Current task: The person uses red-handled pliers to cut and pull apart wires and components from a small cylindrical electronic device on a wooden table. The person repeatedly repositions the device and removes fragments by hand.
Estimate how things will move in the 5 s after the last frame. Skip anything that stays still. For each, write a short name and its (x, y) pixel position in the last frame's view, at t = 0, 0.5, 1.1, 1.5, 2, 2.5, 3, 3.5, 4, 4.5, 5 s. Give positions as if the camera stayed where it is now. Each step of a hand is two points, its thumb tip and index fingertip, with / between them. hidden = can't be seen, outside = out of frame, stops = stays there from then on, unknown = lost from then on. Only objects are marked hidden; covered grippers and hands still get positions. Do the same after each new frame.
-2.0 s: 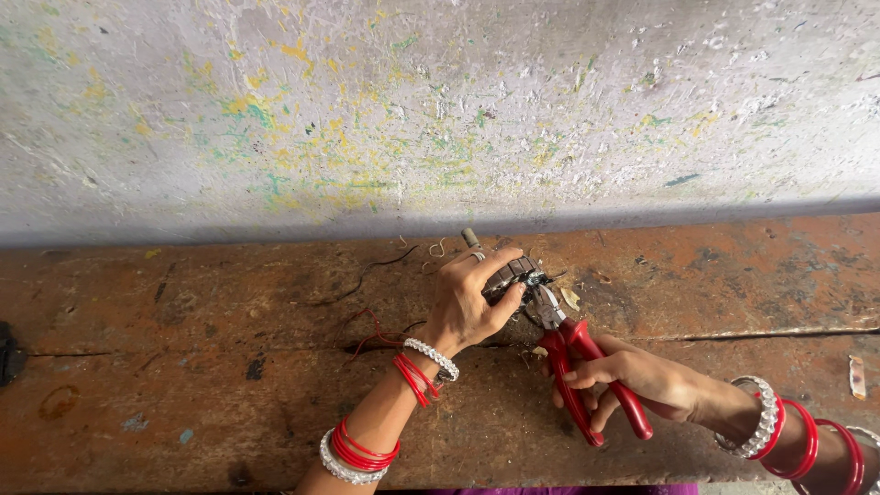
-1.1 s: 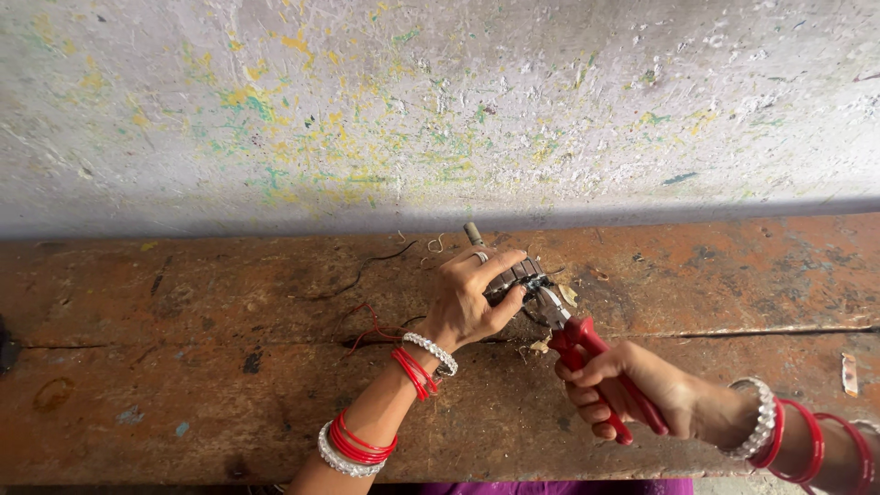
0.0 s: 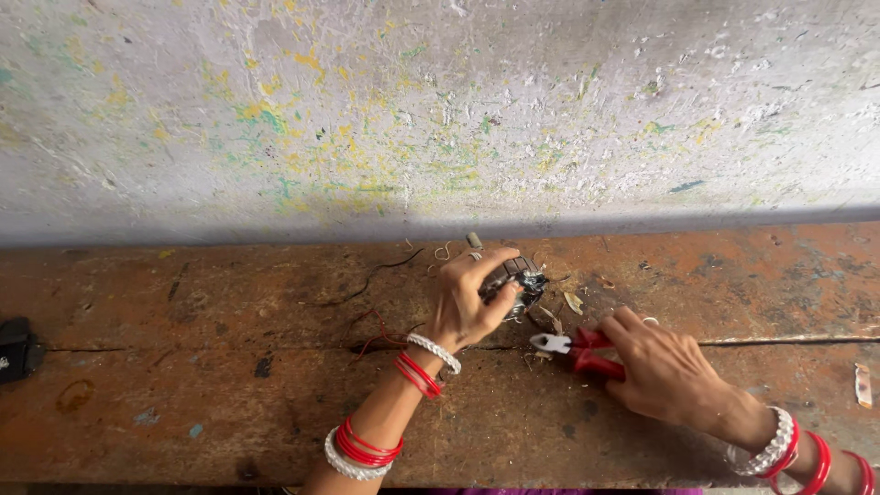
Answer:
red-handled pliers: (588, 352) (585, 354) (585, 354) (585, 354) (585, 354) (585, 354) (585, 354) (585, 354) (585, 354) (595, 339) (548, 326)
cylindrical motor stator with shaft and wires: (512, 286) (507, 276) (496, 269) (499, 272) (500, 274) (499, 275) (501, 277) (501, 274) (496, 277) (498, 281) (482, 271)
left hand: (514, 284)/(514, 257) (498, 251)/(503, 233) (502, 264)/(489, 234) (501, 263)/(488, 237) (505, 259)/(485, 239) (480, 250)/(484, 235) (494, 250)/(491, 239) (486, 244)/(490, 238) (488, 247)/(484, 233) (491, 253)/(490, 245) (491, 261)/(484, 244)
right hand: (605, 374)/(596, 329) (534, 289)/(531, 264) (515, 268)/(516, 252) (523, 255)/(522, 244) (525, 270)/(519, 238) (501, 269)/(506, 234) (514, 247)/(516, 241) (529, 241)/(519, 225) (626, 421)/(597, 329) (605, 355)/(613, 338) (544, 325)/(549, 353)

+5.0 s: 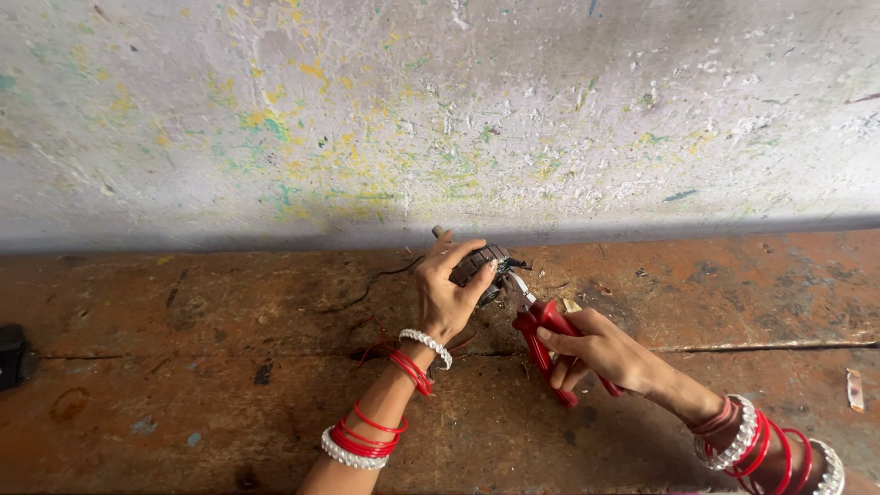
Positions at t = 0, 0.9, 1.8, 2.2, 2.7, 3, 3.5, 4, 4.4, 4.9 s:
red-handled pliers: (547, 327) (545, 328) (548, 325) (564, 351) stops
left hand: (491, 264)/(483, 248) (496, 265)/(486, 246) (496, 269)/(495, 250) (481, 251)/(481, 245) (478, 246)/(473, 245) (480, 247)/(473, 246) (490, 250)/(475, 246) (486, 252)/(476, 249) stops
right hand: (543, 326)/(548, 354) (543, 326)/(532, 338) (557, 348)/(549, 324) (575, 371)/(569, 334) (514, 270)/(512, 253) (506, 264)/(507, 252) (502, 263)/(512, 259) (507, 268)/(507, 251) (501, 270)/(504, 249) (529, 263)/(523, 228)

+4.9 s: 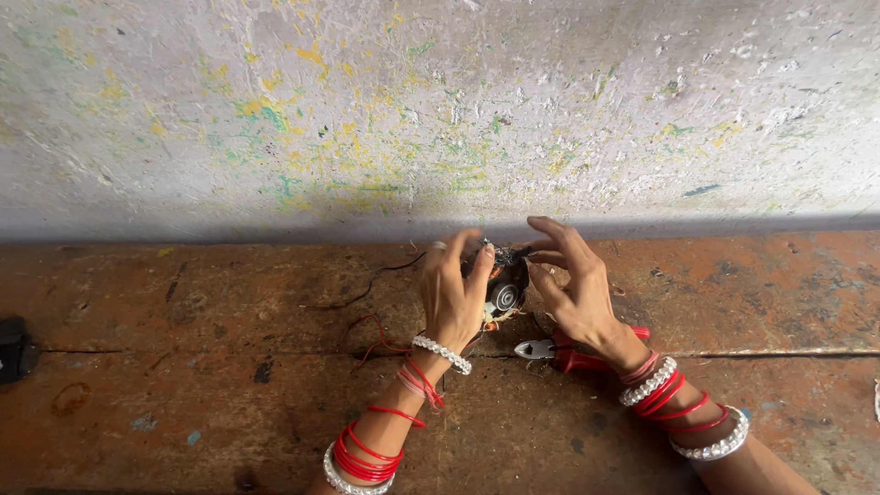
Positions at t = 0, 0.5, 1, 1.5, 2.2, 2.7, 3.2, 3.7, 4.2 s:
red-handled pliers: (568, 356) (568, 356) (568, 356) (568, 356) (568, 356) (588, 335) (575, 327) (555, 321) (577, 342)
left hand: (488, 251)/(477, 243) (504, 268)/(497, 266) (494, 258)/(492, 260) (479, 253)/(488, 255) (483, 263)/(471, 235) (497, 257)/(482, 241) (456, 241)/(460, 255) (484, 261)/(479, 251) (520, 281)/(512, 263)
right hand: (537, 267)/(532, 230) (524, 278)/(521, 240) (507, 273)/(508, 252) (524, 263)/(521, 254) (589, 410)/(564, 320) (612, 354)/(611, 329) (575, 329)/(577, 354) (553, 322)/(556, 345) (585, 343)/(580, 354)

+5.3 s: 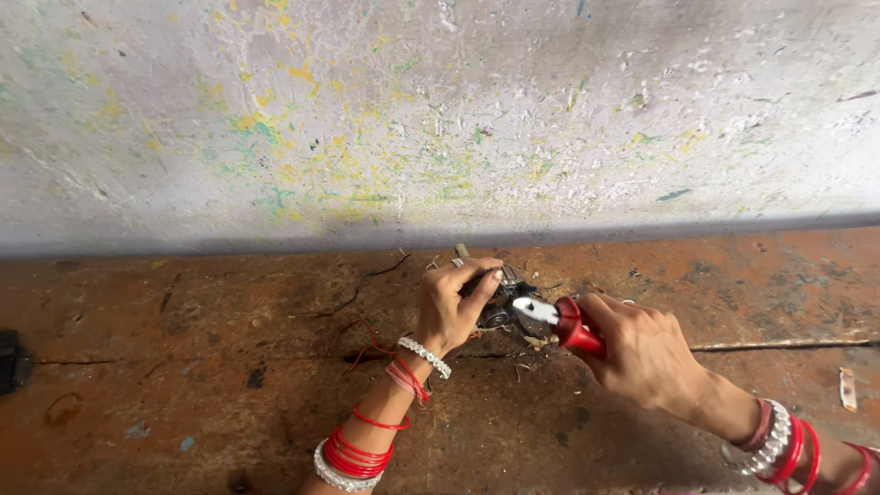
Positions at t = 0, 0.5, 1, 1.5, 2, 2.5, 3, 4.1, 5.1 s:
red-handled pliers: (575, 327) (577, 335) (552, 350) (540, 340) (552, 352) (552, 349) (555, 329) (559, 359) (551, 349)
cylindrical motor stator with shaft and wires: (498, 294) (499, 294) (484, 287) (481, 286) (489, 291) stops
right hand: (586, 343)/(585, 318) (560, 350)/(582, 361) (546, 348)/(546, 359) (536, 338)/(536, 354) (541, 368)/(536, 369) (568, 393)/(545, 371) (572, 349)/(545, 329) (563, 383)/(540, 360) (558, 378)/(545, 372)

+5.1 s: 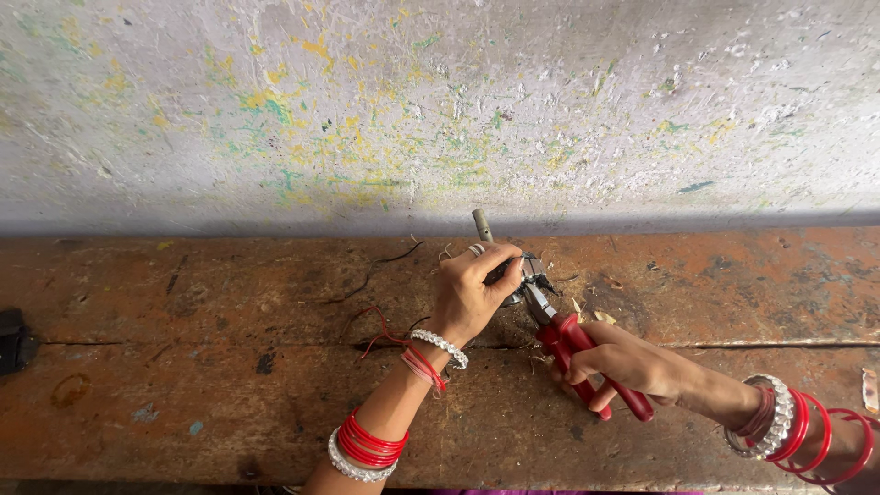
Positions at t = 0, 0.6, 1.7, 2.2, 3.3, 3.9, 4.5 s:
red-handled pliers: (569, 344) (575, 343) (585, 343) (583, 331) (571, 352) stops
left hand: (518, 260)/(516, 253) (524, 263)/(520, 261) (531, 260)/(525, 262) (521, 262)/(518, 259) (487, 238)/(495, 247) (497, 240)/(497, 244) (500, 240)/(497, 239)
right hand: (575, 373)/(560, 366) (574, 379)/(564, 361) (586, 386)/(582, 373) (604, 366)/(595, 357) (513, 274)/(510, 246) (521, 267)/(518, 243) (524, 259)/(523, 246)

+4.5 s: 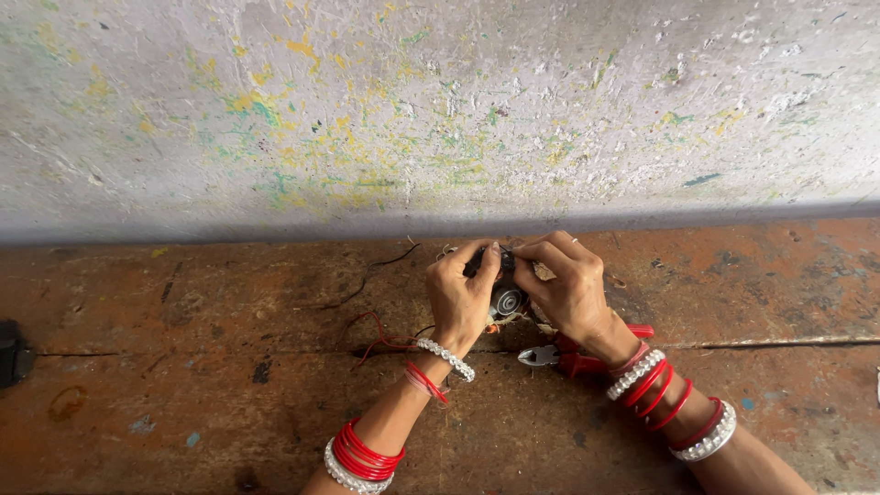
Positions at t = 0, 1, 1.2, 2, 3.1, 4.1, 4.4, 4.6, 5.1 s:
cylindrical motor stator with shaft and wires: (505, 286) (504, 290) (505, 290) (508, 285) (508, 282) (525, 288) (530, 290) (532, 288) (514, 283)
left hand: (496, 245)/(494, 243) (502, 247)/(506, 251) (505, 249)/(506, 250) (505, 259)/(502, 250) (520, 269)/(505, 249) (540, 302)/(519, 245) (549, 302)/(524, 260) (548, 307)/(530, 269) (527, 289)/(501, 259)
right hand: (521, 264)/(521, 251) (519, 284)/(523, 261) (522, 287)/(529, 266) (536, 258)/(526, 257) (534, 255)/(527, 257) (543, 252)/(543, 224) (543, 246)/(541, 223) (548, 243)/(540, 233) (569, 243)/(550, 227)

